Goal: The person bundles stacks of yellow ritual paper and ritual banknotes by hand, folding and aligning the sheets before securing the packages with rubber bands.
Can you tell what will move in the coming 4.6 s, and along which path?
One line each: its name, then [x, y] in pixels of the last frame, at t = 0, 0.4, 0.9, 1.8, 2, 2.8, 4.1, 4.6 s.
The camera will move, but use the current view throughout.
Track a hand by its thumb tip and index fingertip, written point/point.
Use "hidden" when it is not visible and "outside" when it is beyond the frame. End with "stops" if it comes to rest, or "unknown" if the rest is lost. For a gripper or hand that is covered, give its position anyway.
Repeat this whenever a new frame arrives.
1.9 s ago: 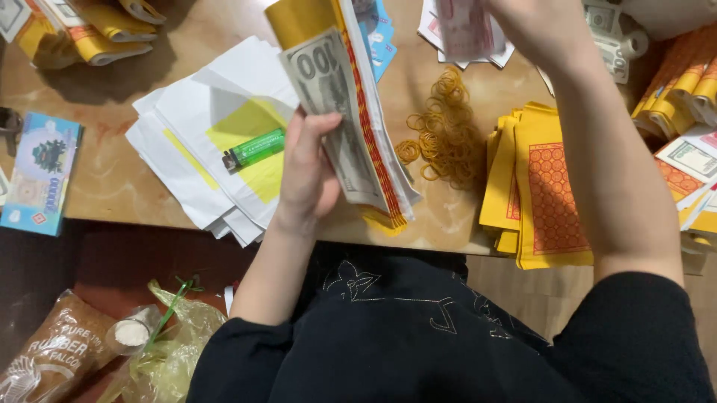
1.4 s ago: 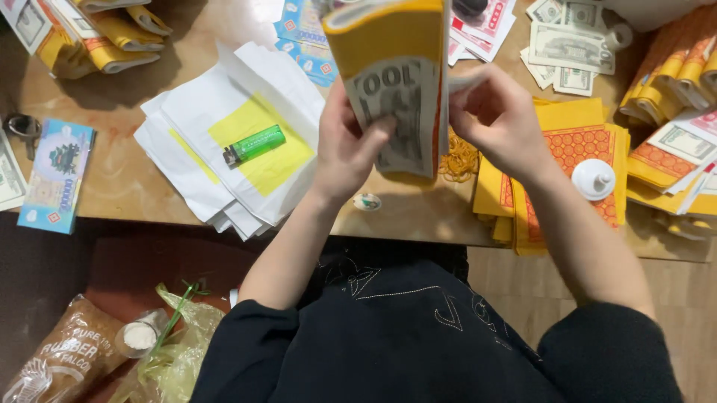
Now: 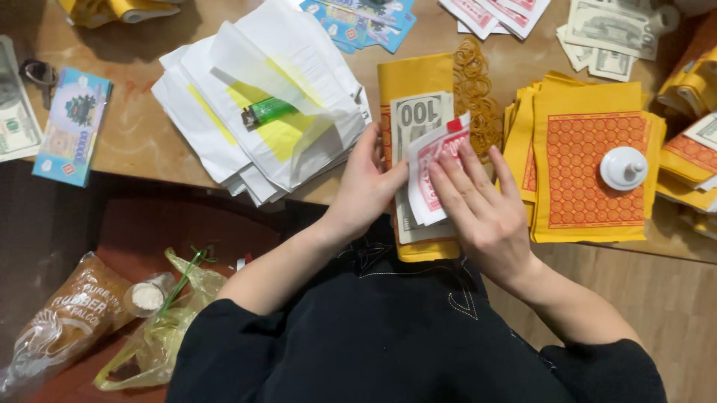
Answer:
folded yellow paper bundle with 100-dollar note: [419, 154] [424, 142] [422, 149] [453, 130] [472, 123] [472, 135] [431, 102] [374, 90]
red and white ritual banknotes: [437, 166] [447, 157] [445, 197] [459, 166] [468, 152] [461, 178] [441, 111] [383, 109]
left hand: [411, 158]/[404, 129] [413, 155]/[404, 122] [405, 170]/[415, 124] [439, 150]/[424, 100] [451, 148]/[441, 118] [462, 148]/[458, 118] [413, 104]/[414, 91] [355, 96]/[365, 81]
right hand: [446, 200]/[432, 165] [449, 198]/[437, 158] [470, 175]/[479, 128] [448, 162]/[465, 139] [476, 154]/[485, 125] [484, 156]/[475, 128] [479, 134]/[465, 127] [464, 56]/[463, 52]

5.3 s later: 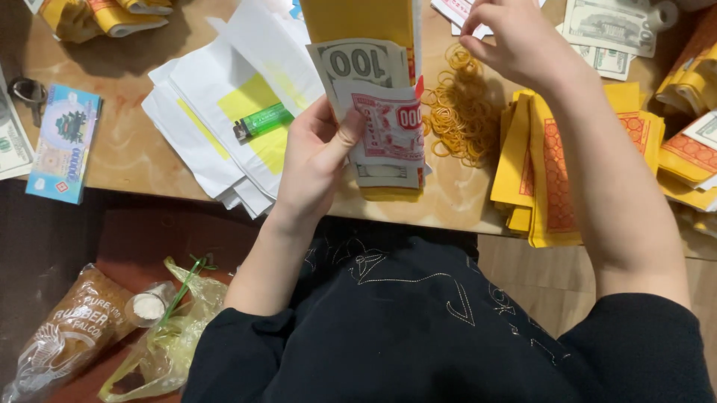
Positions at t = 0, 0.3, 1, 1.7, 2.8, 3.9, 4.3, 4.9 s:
folded yellow paper bundle with 100-dollar note: [372, 90] [407, 138] [452, 180] [470, 128] [448, 152] [454, 78] [450, 78] [432, 103]
red and white ritual banknotes: [387, 125] [422, 187] [432, 219] [454, 165] [477, 112] [452, 113] [453, 106] [432, 132]
yellow rubber band: [459, 53] [476, 116] hidden hidden hidden hidden [456, 86] [458, 102]
left hand: [359, 115]/[370, 97] [396, 162]/[412, 149] [420, 205]/[435, 187] [436, 156]/[438, 142] [363, 251]/[420, 177] [428, 88]/[432, 72] [431, 78]/[434, 64] [438, 98]/[448, 85]
right hand: [465, 44]/[469, 39] [476, 110]/[475, 97] [487, 222]/[470, 205] [473, 165]/[478, 132] [461, 143]/[473, 141] [460, 150]/[462, 130] [457, 127]/[451, 118] [450, 129]/[443, 123]

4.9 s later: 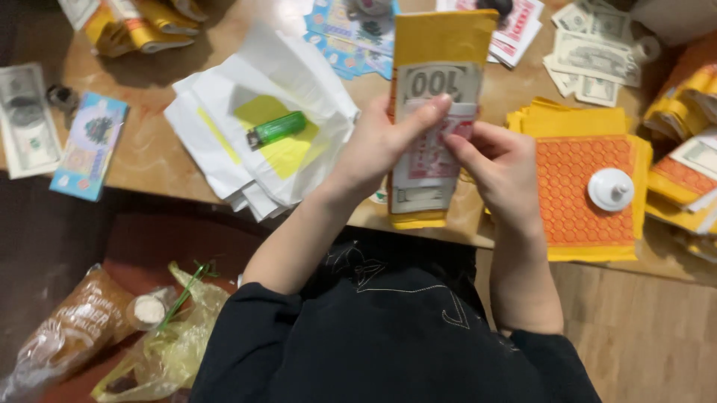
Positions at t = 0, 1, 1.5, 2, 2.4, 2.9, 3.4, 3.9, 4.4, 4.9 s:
folded yellow paper bundle with 100-dollar note: [434, 118] [432, 81] hidden hidden hidden hidden hidden hidden hidden hidden
red and white ritual banknotes: [434, 143] [433, 103] hidden hidden hidden hidden hidden hidden hidden hidden
yellow rubber band: [457, 116] [432, 123] hidden hidden hidden hidden hidden hidden hidden hidden
white ceramic lid: [611, 189] [611, 189] [611, 189] [611, 189] [623, 190] [707, 228] [627, 185] [615, 169] stops
yellow sheets with red pattern: [577, 185] [577, 185] [577, 185] [577, 185] [577, 185] [602, 205] [601, 214] [505, 187] [465, 210] [437, 164]
left hand: [438, 110]/[448, 101] [396, 138]/[396, 109] [216, 25]/[210, 17] [343, 23]/[334, 3] [578, 168]/[587, 161] [612, 171]/[630, 169] [560, 172]/[578, 166] [461, 179]/[470, 156] [397, 195]/[399, 166] [373, 203]/[371, 179]
right hand: [451, 142]/[445, 138] [421, 136]/[417, 124] [453, 150]/[459, 109] [604, 167]/[596, 163] [618, 196]/[637, 184] [705, 238]/outside [627, 189]/[639, 177] [501, 210]/[511, 196] [483, 226]/[497, 216] [484, 135]/[490, 104]

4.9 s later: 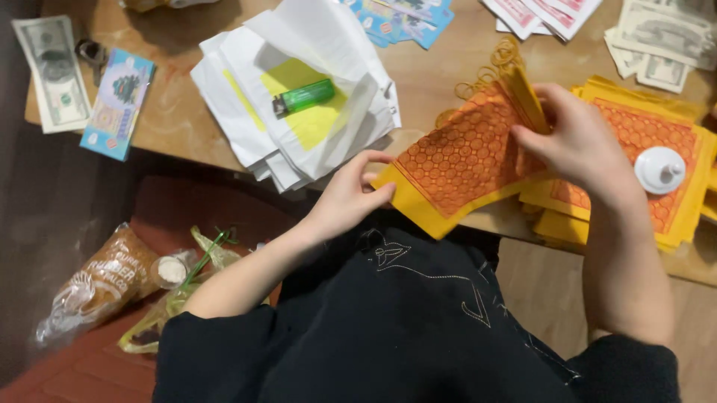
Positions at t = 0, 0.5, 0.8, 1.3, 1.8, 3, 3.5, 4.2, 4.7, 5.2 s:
yellow sheets with red pattern: [465, 154] [407, 146] [407, 146] [407, 146] [407, 146] [407, 146] [407, 146] [407, 146] [407, 146] [388, 132]
green lighter: [304, 98] [304, 98] [303, 101] [339, 61] [367, 31] [374, 36] [379, 32] [390, 13] [276, 104] [296, 116]
white sheets with yellow square: [305, 92] [305, 92] [305, 92] [305, 92] [311, 91] [318, 90] [327, 103] [323, 77] [312, 44] [408, 77]
left hand: [392, 188]/[391, 162] [290, 111]/[288, 102] [266, 124]/[273, 91] [256, 114]/[281, 91] [256, 119]/[275, 100] [276, 121]/[291, 103] [272, 139]/[295, 100] [278, 95]/[277, 74] [268, 25]/[266, 36] unknown
right hand: [517, 125]/[528, 92] [407, 80]/[402, 57] [322, 107]/[313, 86] [345, 78]/[349, 59] [367, 39]/[370, 35] [378, 38]/[380, 44] [381, 34]/[382, 40] [384, 3]/outside [292, 120]/[284, 93] [371, 184]/[357, 157]

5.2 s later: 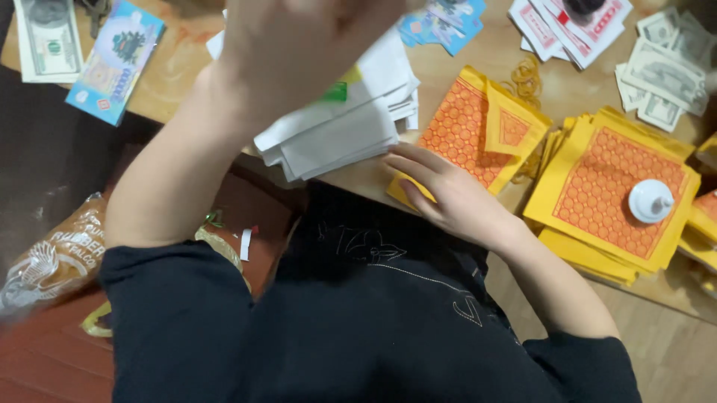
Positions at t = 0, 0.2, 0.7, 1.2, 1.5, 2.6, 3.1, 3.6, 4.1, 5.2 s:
yellow sheets with red pattern: [470, 140] [455, 197] [559, 134] [580, 120] [580, 120] hidden [648, 205] outside [668, 250] [669, 282]
white sheets with yellow square: [479, 82] [582, 130] [489, 197] [476, 190] [488, 175] [491, 162] [491, 175] [515, 212] [505, 205] [484, 271]
right hand: [403, 183]/[394, 154] [459, 203]/[454, 174] [526, 184]/[531, 143] [517, 156]/[511, 150] [526, 128]/[534, 124] [493, 106]/[505, 83] [496, 122]/[508, 103] [594, 210]/[594, 205] [562, 209]/[572, 201] [571, 263]/[559, 226]

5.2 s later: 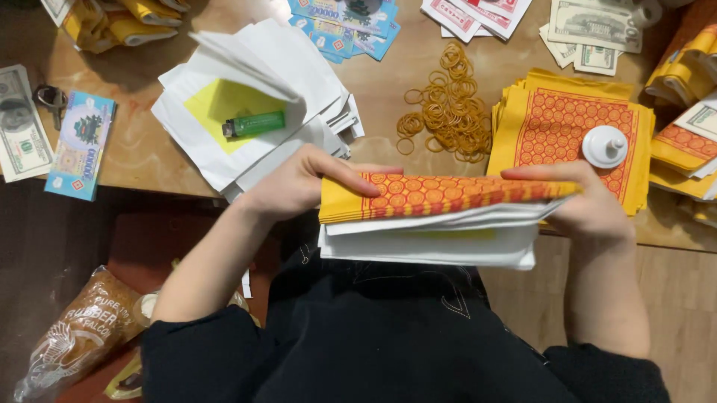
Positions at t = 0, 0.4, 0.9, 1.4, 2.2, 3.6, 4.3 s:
yellow sheets with red pattern: [443, 196] [502, 241] [492, 150] [559, 139] [589, 105] [514, 109] [509, 51]
white sheets with yellow square: [431, 241] [492, 276] [490, 157] [515, 79] [506, 183] [454, 53] [489, 98]
left hand: [356, 198]/[374, 192] [390, 211]/[442, 187] [439, 121]/[467, 114] [465, 154]/[457, 121] [467, 191]/[469, 175] [452, 110]/[460, 96] [429, 122]/[433, 101]
right hand: [522, 212]/[503, 179] [574, 185]/[543, 185] [575, 79]/[498, 52] [514, 124]/[495, 71] [598, 43]/[553, 40] [436, 164]/[438, 128] [494, 156]/[486, 130]

